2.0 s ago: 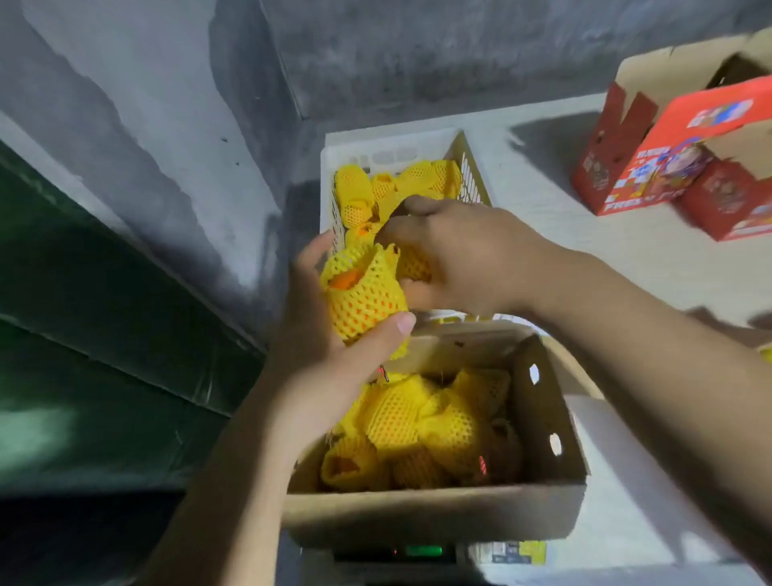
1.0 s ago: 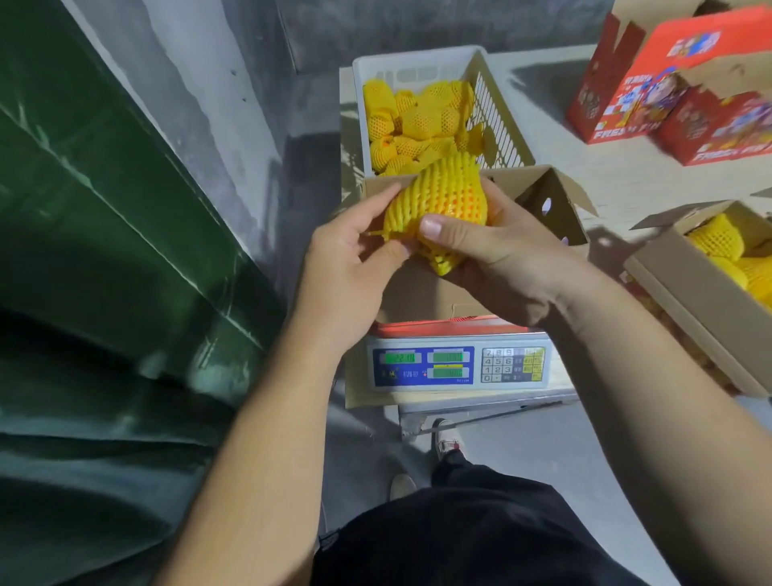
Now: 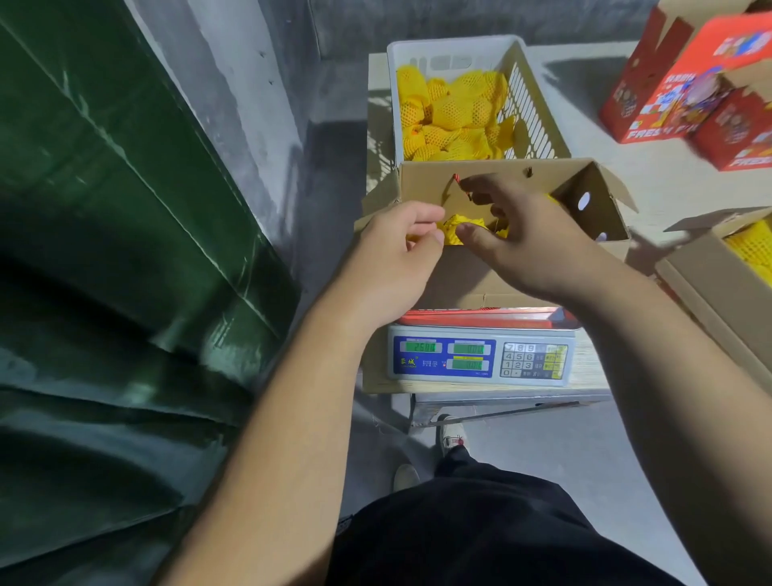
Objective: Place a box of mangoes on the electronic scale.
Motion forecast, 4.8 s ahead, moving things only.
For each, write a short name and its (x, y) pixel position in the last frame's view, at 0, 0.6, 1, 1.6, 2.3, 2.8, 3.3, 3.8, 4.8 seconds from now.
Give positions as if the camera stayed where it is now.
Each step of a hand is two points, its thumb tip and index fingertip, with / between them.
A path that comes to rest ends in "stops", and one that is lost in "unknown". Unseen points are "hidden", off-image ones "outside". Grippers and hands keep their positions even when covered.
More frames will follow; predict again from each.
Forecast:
mango in yellow foam net: hidden hidden hidden (420, 176) (495, 90) (488, 213) hidden hidden hidden
mango in yellow foam net: hidden hidden (474, 177) (474, 177) (541, 90) (546, 201) (471, 211) (466, 213) (444, 222)
left hand: (435, 230)/(444, 209) (447, 190)/(458, 171) (479, 113)/(491, 109) (477, 220)/(471, 215) (522, 89)/(521, 49) (528, 198)/(520, 127) (486, 245)/(457, 186) (493, 244)/(469, 188) (421, 217)/(427, 200)
right hand: (457, 227)/(463, 184) (465, 195)/(451, 176) (528, 122)/(517, 111) (494, 192)/(488, 190) (538, 69)/(534, 59) (564, 136)/(555, 164) (494, 204)/(482, 183) (475, 210)/(461, 194) (434, 216)/(424, 192)

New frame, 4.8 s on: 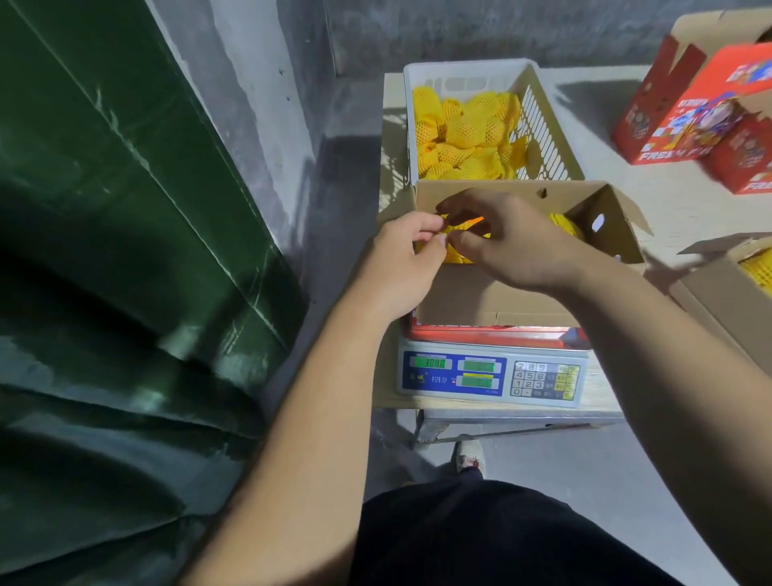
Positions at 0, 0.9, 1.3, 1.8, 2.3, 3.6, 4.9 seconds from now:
mango in yellow foam net: (458, 240) (472, 228) stops
mango in yellow foam net: hidden hidden hidden (461, 197) (458, 211) (518, 236) hidden
mango in yellow foam net: hidden hidden (473, 197) (470, 206) (466, 211) (541, 175) (498, 199)
left hand: (438, 236)/(444, 219) (487, 139)/(497, 131) (472, 168)/(464, 158) (440, 214)/(440, 190) (460, 220)/(452, 201) (560, 181)/(524, 152) (466, 163)/(472, 186)
right hand: (452, 236)/(441, 211) (493, 148)/(478, 124) (495, 168)/(488, 142) (482, 213)/(469, 188) (475, 220)/(459, 189) (533, 132)/(541, 107) (528, 157)/(481, 190)

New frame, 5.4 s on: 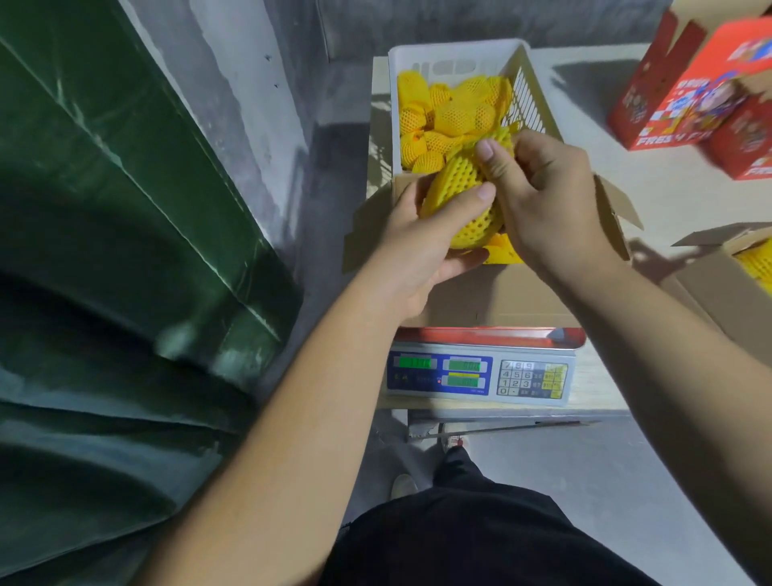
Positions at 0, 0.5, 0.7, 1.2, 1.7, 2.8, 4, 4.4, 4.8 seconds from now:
mango in yellow foam net: (467, 193) (513, 155) (502, 230) (498, 251) hidden (556, 267) stops
mango in yellow foam net: (428, 169) (428, 169) (428, 169) (428, 169) (428, 169) (428, 169) (441, 181) (459, 169) (472, 97)
mango in yellow foam net: (467, 156) (467, 156) (467, 156) (467, 156) (467, 156) (467, 156) (474, 177) (475, 164) (482, 106)
left hand: (486, 193)/(464, 177) (436, 170)/(428, 144) (441, 191)/(447, 181) (460, 224)/(465, 212) (450, 236)/(454, 227) (450, 176)/(452, 186) (458, 192)/(449, 182) (471, 179)/(457, 168) (494, 105)/(470, 79)
right hand: (487, 143)/(513, 189) (509, 125)/(523, 137) (490, 213)/(487, 186) (474, 268)/(489, 237) (451, 259)/(453, 228) (490, 195)/(470, 165) (473, 184)/(466, 159) (465, 191)/(465, 161) (478, 120)/(463, 96)

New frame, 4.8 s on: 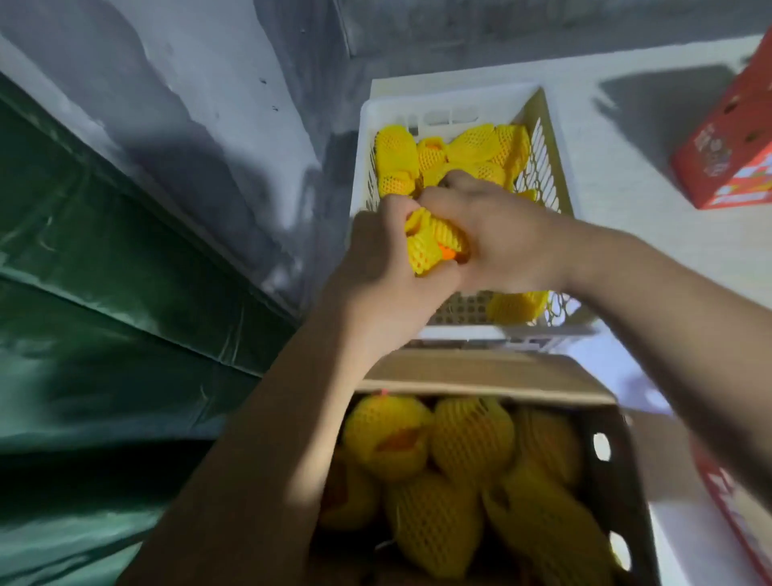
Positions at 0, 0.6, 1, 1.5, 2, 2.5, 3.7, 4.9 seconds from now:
mango in yellow foam net: (422, 245) outside outside outside outside outside (404, 487) hidden
mango in yellow foam net: (450, 236) (449, 483) outside outside outside (359, 561) (526, 463) (293, 533)
left hand: (454, 262)/(420, 214) (377, 563)/(369, 450) outside/(272, 532) outside/(225, 558) outside (259, 582)/(254, 576) (391, 522)/(372, 405) outside/(205, 557)
right hand: (431, 281)/(417, 228) (394, 566)/(413, 437) outside/(292, 561) outside/(281, 514) outside outside/(331, 536) (485, 528)/(544, 446) outside/(277, 564)

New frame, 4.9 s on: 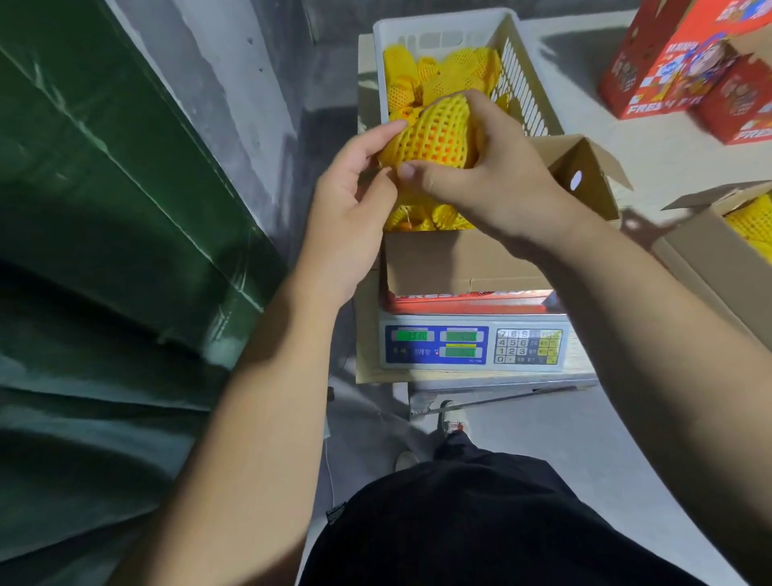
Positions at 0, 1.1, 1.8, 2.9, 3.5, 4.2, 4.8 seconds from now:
mango in yellow foam net: hidden (476, 169) (473, 90) (444, 162) stops
mango in yellow foam net: (432, 140) (536, 174) (524, 66) (504, 159) stops
mango in yellow foam net: (399, 65) (399, 65) (399, 65) (399, 65) (409, 71) (436, 77) (442, 91)
mango in yellow foam net: (486, 65) (486, 65) (486, 65) (486, 65) (495, 62) (481, 82) (498, 46)
left hand: (392, 172)/(397, 128) (488, 150)/(471, 122) (493, 41)/(474, 60) (404, 90)/(408, 48) (420, 72)/(403, 47) (426, 32)/(418, 52) (417, 54)/(431, 66)
right hand: (403, 174)/(435, 131) (519, 187)/(537, 144) (500, 48)/(514, 71) (467, 113)/(468, 66) (482, 73)/(481, 39) (484, 81)/(484, 69) (492, 67)/(501, 19)

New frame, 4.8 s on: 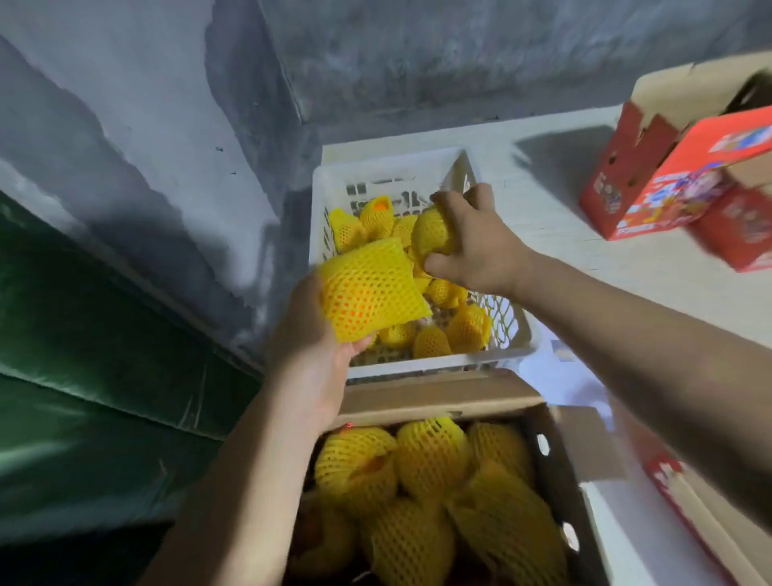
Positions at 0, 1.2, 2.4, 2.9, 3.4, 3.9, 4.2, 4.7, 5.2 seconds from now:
mango in yellow foam net: (397, 333) (397, 333) (397, 333) (397, 333) (397, 333) (397, 333) (397, 333) (389, 336) (416, 306)
mango in yellow foam net: (369, 291) (362, 477) (411, 487) stops
mango in yellow foam net: (435, 236) outside outside outside (356, 323) (376, 323) (374, 326) (363, 328) (373, 362)
left hand: (321, 275)/(346, 277) outside/(323, 464) outside/(276, 564) outside/(270, 496) (367, 296)/(358, 262) (371, 335)/(364, 296) (360, 342)/(368, 305) (361, 352)/(374, 317) (410, 334)/(396, 311)
right hand: (427, 266)/(437, 204) outside/(404, 571) outside/(302, 554) outside/(308, 498) (365, 247)/(358, 262) (434, 355)/(422, 337) (430, 356)/(423, 333) (406, 351)/(386, 304) (399, 304)/(406, 286)

